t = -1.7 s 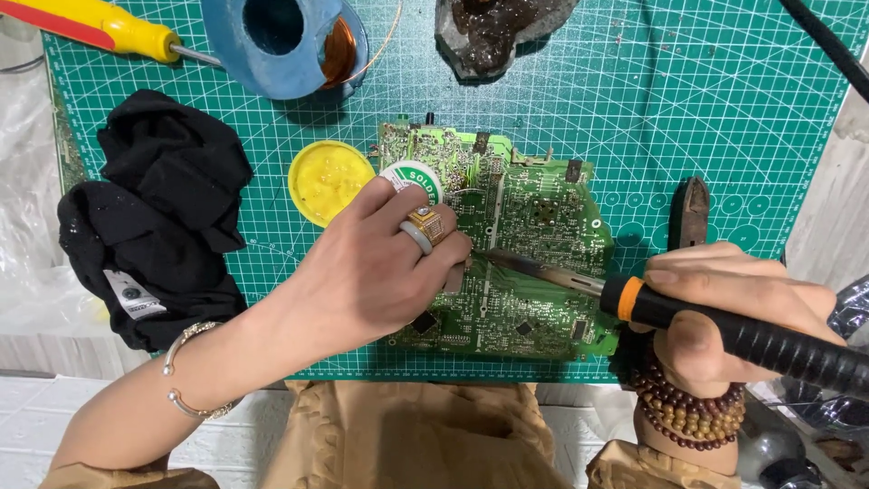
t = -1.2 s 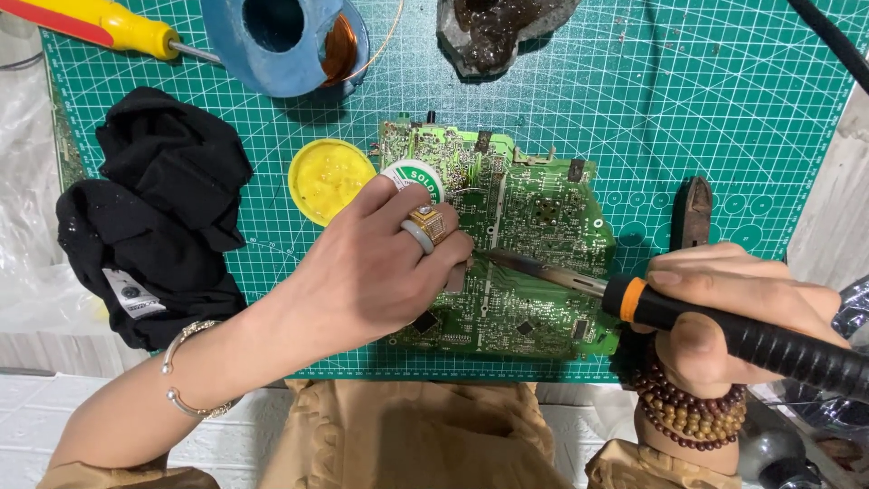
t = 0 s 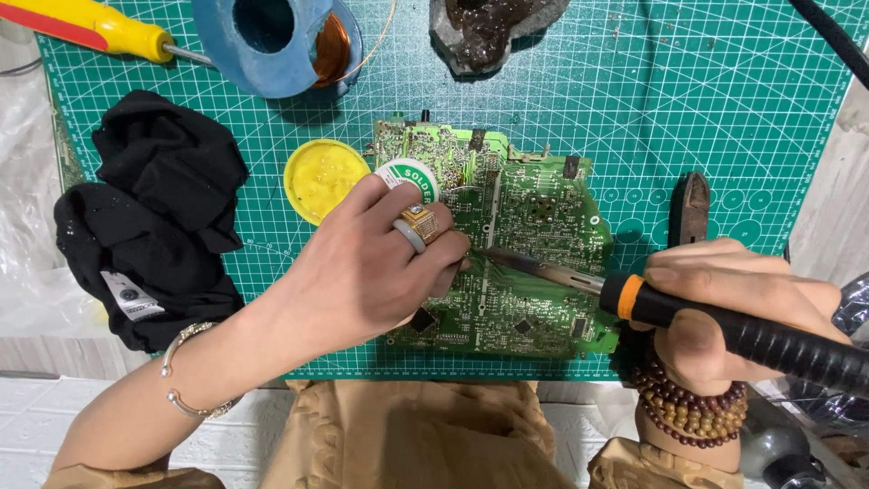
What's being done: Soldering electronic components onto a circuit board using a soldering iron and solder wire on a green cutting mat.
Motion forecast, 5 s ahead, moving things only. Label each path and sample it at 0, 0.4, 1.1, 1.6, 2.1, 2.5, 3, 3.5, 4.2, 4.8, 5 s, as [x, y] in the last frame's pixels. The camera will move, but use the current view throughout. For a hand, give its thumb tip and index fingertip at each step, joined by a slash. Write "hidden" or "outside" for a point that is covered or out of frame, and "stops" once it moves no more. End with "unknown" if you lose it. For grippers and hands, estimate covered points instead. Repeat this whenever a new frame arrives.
black and orange soldering iron: [646, 302] [649, 302] [648, 303] [650, 305] [652, 304] [655, 306] [658, 308] [664, 312] [677, 309] stops
metal tweezers: [443, 283] [432, 282] [431, 287] [425, 295] [424, 295] [426, 295] [427, 293] [434, 292] [449, 286] stops
right hand: [681, 313]/[679, 274] [685, 317]/[686, 278] [680, 312]/[682, 277] [682, 327]/[679, 278] [688, 327]/[687, 279] [690, 324]/[691, 282] [691, 324]/[694, 285] [705, 342]/[694, 290] [724, 332]/[705, 288] [728, 328]/[706, 288] [725, 323]/[711, 287]

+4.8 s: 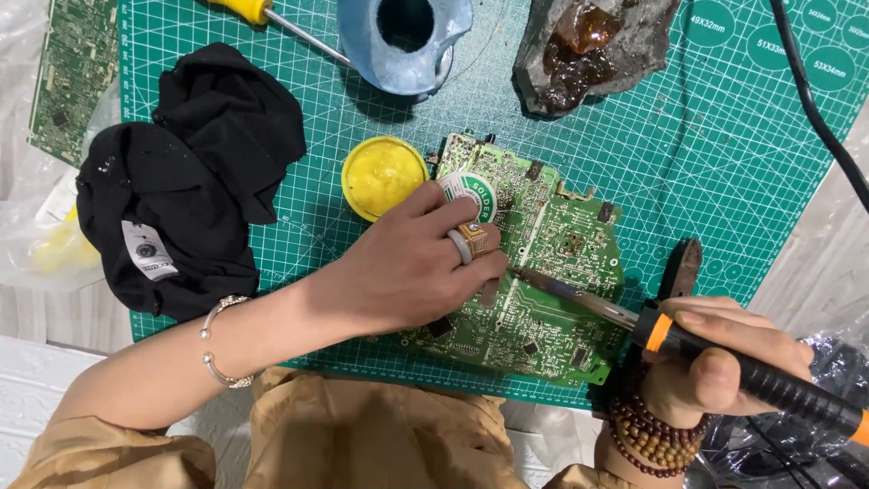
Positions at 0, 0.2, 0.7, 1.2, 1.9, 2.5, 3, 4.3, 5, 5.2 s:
black and orange soldering iron: [673, 338] [674, 338] [672, 336] [669, 337] [657, 335] [650, 332] stops
metal tweezers: [487, 292] [489, 292] [486, 289] [489, 290] [501, 285] [502, 282] [505, 282] [514, 276] stops
right hand: [716, 357]/[696, 323] [714, 353]/[700, 322] [714, 351]/[699, 321] [709, 352]/[696, 321] [690, 354]/[683, 320] [680, 340]/[681, 315] stops

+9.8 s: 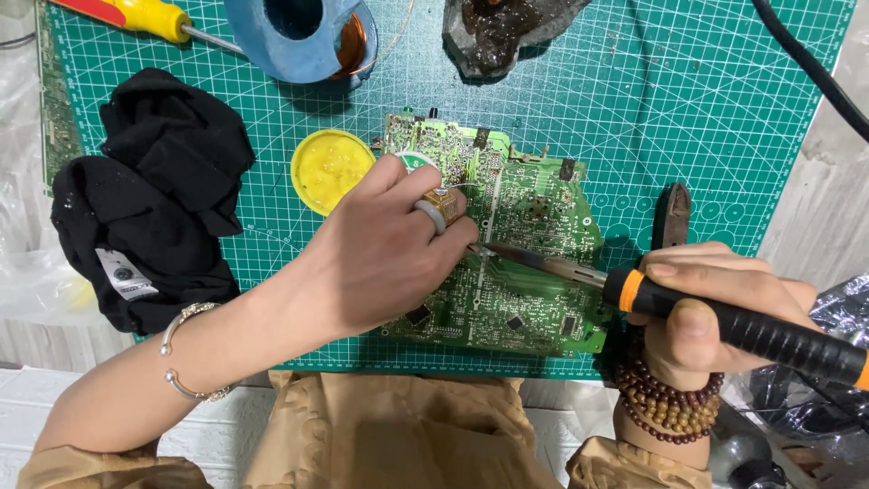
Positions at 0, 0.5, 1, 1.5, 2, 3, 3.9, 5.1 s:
metal tweezers: [477, 250] [466, 252] [392, 266] [387, 289] stops
left hand: [446, 234]/[456, 223] [461, 235]/[450, 230] [426, 252]/[428, 233] [422, 254]/[427, 238] stops

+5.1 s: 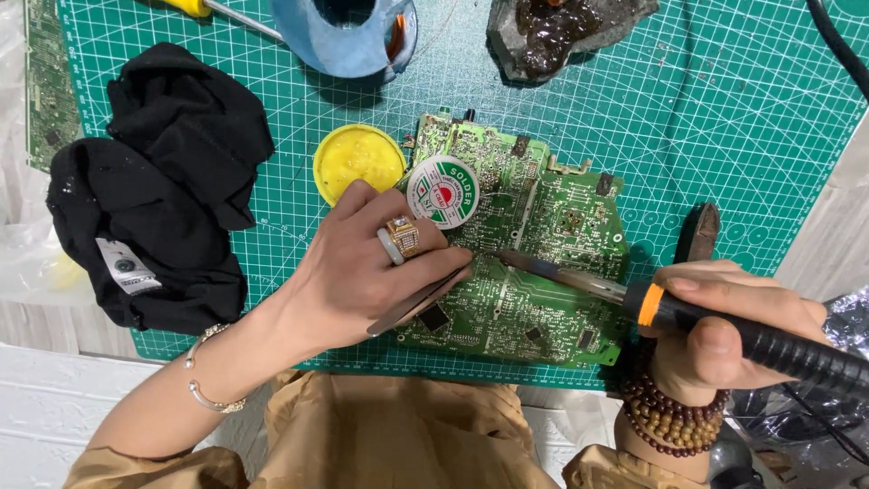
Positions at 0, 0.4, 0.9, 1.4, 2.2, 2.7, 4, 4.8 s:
black and orange soldering iron: [665, 310] [665, 311] [664, 315] [765, 266] [812, 135] [853, 152] [822, 147] [810, 149]
left hand: [457, 262]/[462, 251] [462, 262]/[463, 251] [460, 263]/[461, 251] [459, 270]/[466, 254] [454, 296]/[452, 278] [451, 291]/[449, 268] [448, 290]/[439, 294] [454, 300]/[449, 286]
right hand: [705, 321]/[696, 289] [705, 327]/[694, 290] [700, 334]/[693, 296] [858, 300]/[801, 255] outside/[859, 106] outside outside/[868, 127] outside/[850, 126]

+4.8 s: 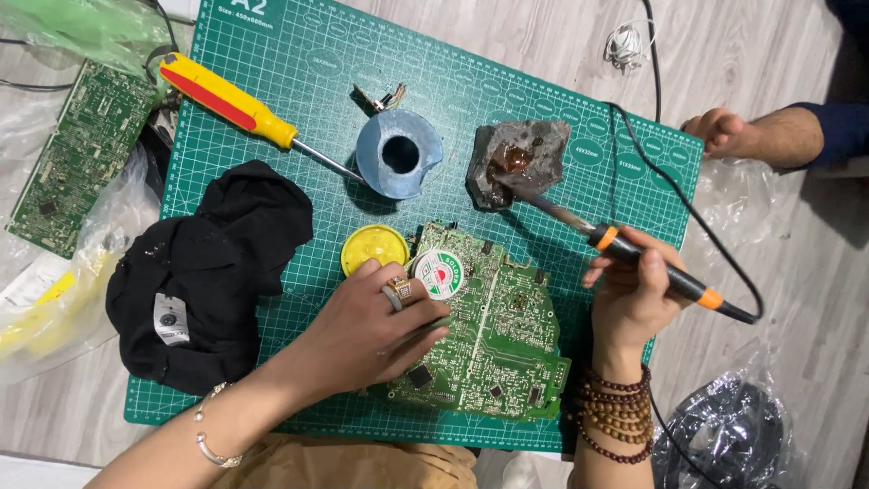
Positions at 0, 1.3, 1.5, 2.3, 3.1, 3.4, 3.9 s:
black and orange soldering iron: [616, 244] [600, 346] [599, 346] [596, 351] stops
right hand: [657, 251]/[630, 234] [640, 337]/[615, 332] [636, 338]/[612, 331] [634, 343]/[611, 340] [630, 353]/[609, 347] stops

